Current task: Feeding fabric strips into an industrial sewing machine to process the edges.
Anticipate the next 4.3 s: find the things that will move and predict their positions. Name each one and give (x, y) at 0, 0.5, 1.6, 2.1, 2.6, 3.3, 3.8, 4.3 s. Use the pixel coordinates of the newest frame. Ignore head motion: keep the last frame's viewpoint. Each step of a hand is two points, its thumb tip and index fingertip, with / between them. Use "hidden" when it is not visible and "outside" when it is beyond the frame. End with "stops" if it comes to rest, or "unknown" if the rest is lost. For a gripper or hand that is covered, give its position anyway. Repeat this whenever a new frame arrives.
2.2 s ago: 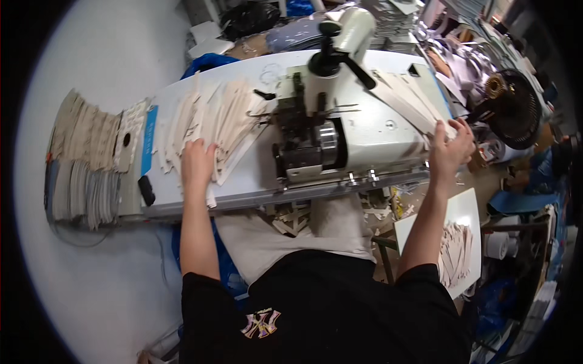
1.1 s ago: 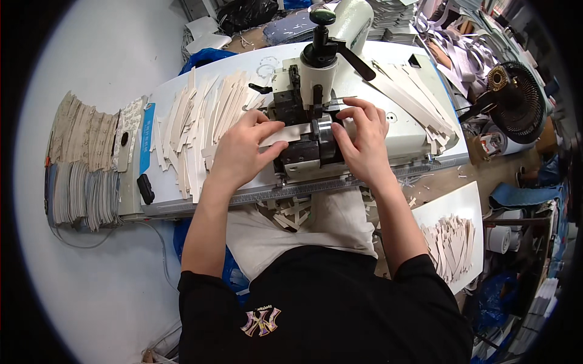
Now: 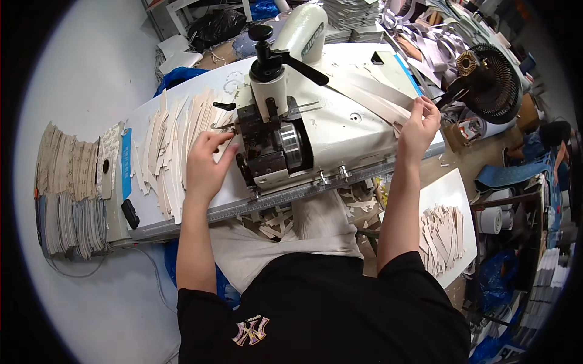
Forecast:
beige fabric strip: (380, 90) (366, 94) (366, 94) (366, 94) hidden hidden hidden hidden
beige fabric strip: hidden hidden (192, 139) (254, 145) (315, 122) (378, 91) (369, 92) (369, 92)
beige fabric strip: hidden hidden hidden hidden hidden hidden (202, 145) (256, 144)
left hand: (236, 149)/(230, 139) (188, 158)/(182, 157) (200, 152)/(190, 141) (258, 156)/(255, 135) (267, 151)/(261, 134) (199, 150)/(189, 146) (202, 152)/(197, 147) (262, 154)/(256, 137)
right hand: (415, 100)/(412, 102) (392, 101)/(398, 99) (323, 136)/(327, 127) (295, 139)/(301, 131) (369, 113)/(373, 117) (404, 110)/(416, 108) (333, 128)/(342, 118) (298, 135)/(304, 128)

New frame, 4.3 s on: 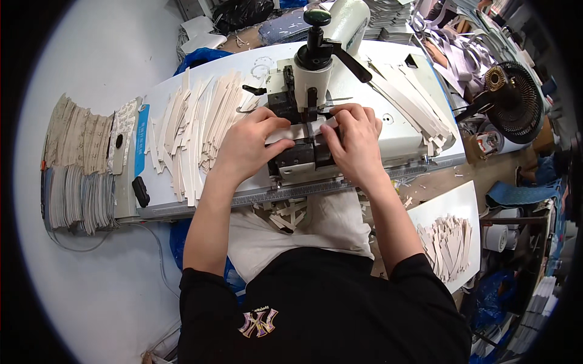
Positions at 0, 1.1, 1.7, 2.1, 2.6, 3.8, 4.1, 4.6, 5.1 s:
beige fabric strip: (287, 134) (403, 100) (403, 100) (403, 100) (403, 100) (403, 100) hidden hidden hidden
beige fabric strip: hidden hidden (240, 155) (240, 155) (249, 142) (285, 137) (348, 120) (396, 102) (403, 105)
left hand: (287, 144)/(283, 126) (223, 133)/(215, 127) (214, 140)/(212, 134) (227, 126)/(223, 121) (249, 144)/(246, 140) (293, 142)/(288, 123) (294, 141)/(290, 121) (236, 136)/(233, 127) (206, 126)/(199, 121)
right hand: (327, 129)/(333, 122) (430, 123)/(443, 117) (380, 134)/(391, 120) (363, 142)/(373, 126) (358, 145)/(365, 129) (325, 127)/(332, 119) (385, 113)/(387, 109) (431, 115)/(442, 116) (352, 107)/(361, 94)

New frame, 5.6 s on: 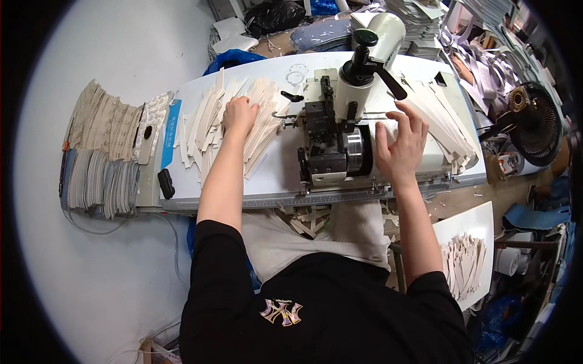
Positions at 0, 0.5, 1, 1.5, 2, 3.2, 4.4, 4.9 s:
beige fabric strip: hidden (273, 131) (323, 138) (440, 130) (429, 123) stops
beige fabric strip: hidden hidden hidden hidden hidden (222, 136) (291, 142) (352, 135)
left hand: (256, 105)/(247, 101) (279, 134)/(276, 119) (324, 146)/(322, 130) (267, 142)/(261, 132) (231, 153)/(222, 146) (207, 171)/(212, 157) (301, 149)/(303, 134) (327, 148)/(326, 132)
right hand: (381, 124)/(388, 117) (380, 124)/(386, 117) (366, 133)/(372, 129) (477, 132)/(474, 131) (468, 139)/(482, 133) (393, 127)/(400, 117) (371, 137)/(375, 129) (382, 128)/(387, 123)

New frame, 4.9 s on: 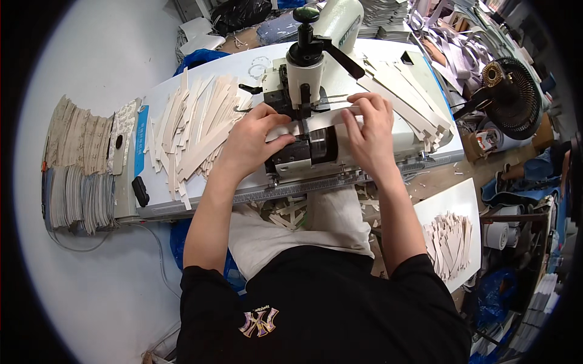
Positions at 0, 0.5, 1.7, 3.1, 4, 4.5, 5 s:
beige fabric strip: (314, 122) (413, 93) (403, 91) hidden hidden hidden hidden
beige fabric strip: (206, 148) hidden (265, 135) (388, 100) (388, 100) (388, 100) hidden
beige fabric strip: hidden hidden hidden (212, 131) (342, 115) (397, 91) (394, 95)
left hand: (290, 137)/(288, 122) (232, 132)/(227, 123) (288, 141)/(284, 122) (219, 135)/(210, 126) (290, 136)/(284, 121) (224, 135)/(216, 126) (245, 137)/(238, 120)
right hand: (346, 112)/(351, 107) (435, 108)/(436, 109) (340, 119)/(348, 110) (418, 111)/(426, 107) (390, 106)/(394, 112) (432, 106)/(435, 112) (377, 113)/(382, 107)

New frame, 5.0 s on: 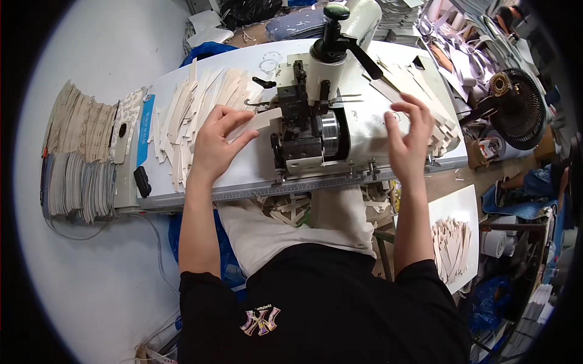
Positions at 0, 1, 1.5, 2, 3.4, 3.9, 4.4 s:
beige fabric strip: (246, 128) (415, 99) (415, 101) (415, 101) hidden hidden hidden
beige fabric strip: hidden hidden hidden (218, 123) (415, 106) stops
beige fabric strip: hidden hidden hidden hidden (226, 121) (289, 131) (420, 99)
left hand: (256, 131)/(249, 113) (244, 121)/(240, 115) (231, 135)/(221, 125) (230, 132)/(222, 121) (235, 135)/(226, 121) (297, 138)/(296, 119) (284, 126)/(279, 113)
right hand: (389, 115)/(394, 109) (448, 109)/(455, 115) (344, 131)/(350, 131) (410, 154)/(419, 155) (454, 114)/(461, 117) (336, 122)/(340, 119) (445, 115)/(444, 121)

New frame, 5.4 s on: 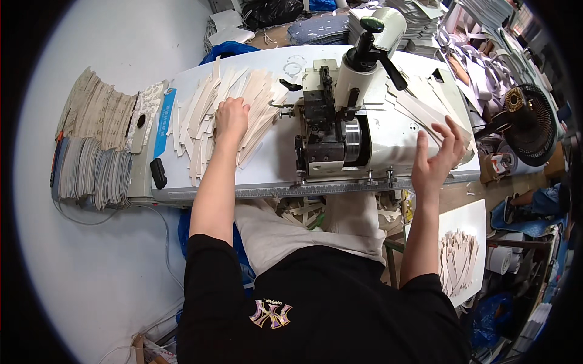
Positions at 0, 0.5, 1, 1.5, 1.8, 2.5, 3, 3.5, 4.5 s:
beige fabric strip: (237, 107) (242, 114) (299, 136) (383, 121) (434, 108) (436, 116) (436, 116) (436, 116) hidden
beige fabric strip: hidden hidden hidden hidden hidden (238, 116) (258, 126) (316, 131) (431, 111)
left hand: (248, 108)/(239, 100) (238, 120)/(236, 114) (299, 145)/(296, 125) (318, 136)/(316, 120) (256, 114)/(252, 108) (242, 129)/(239, 123) (261, 134)/(258, 116) (318, 139)/(317, 124) (245, 127)/(240, 126)
right hand: (424, 132)/(436, 126) (386, 138)/(394, 129) (366, 133)/(371, 124) (420, 117)/(419, 118) (460, 124)/(459, 124) (405, 131)/(418, 117) (385, 135)/(393, 122) (357, 128)/(361, 121) (449, 126)/(462, 121)

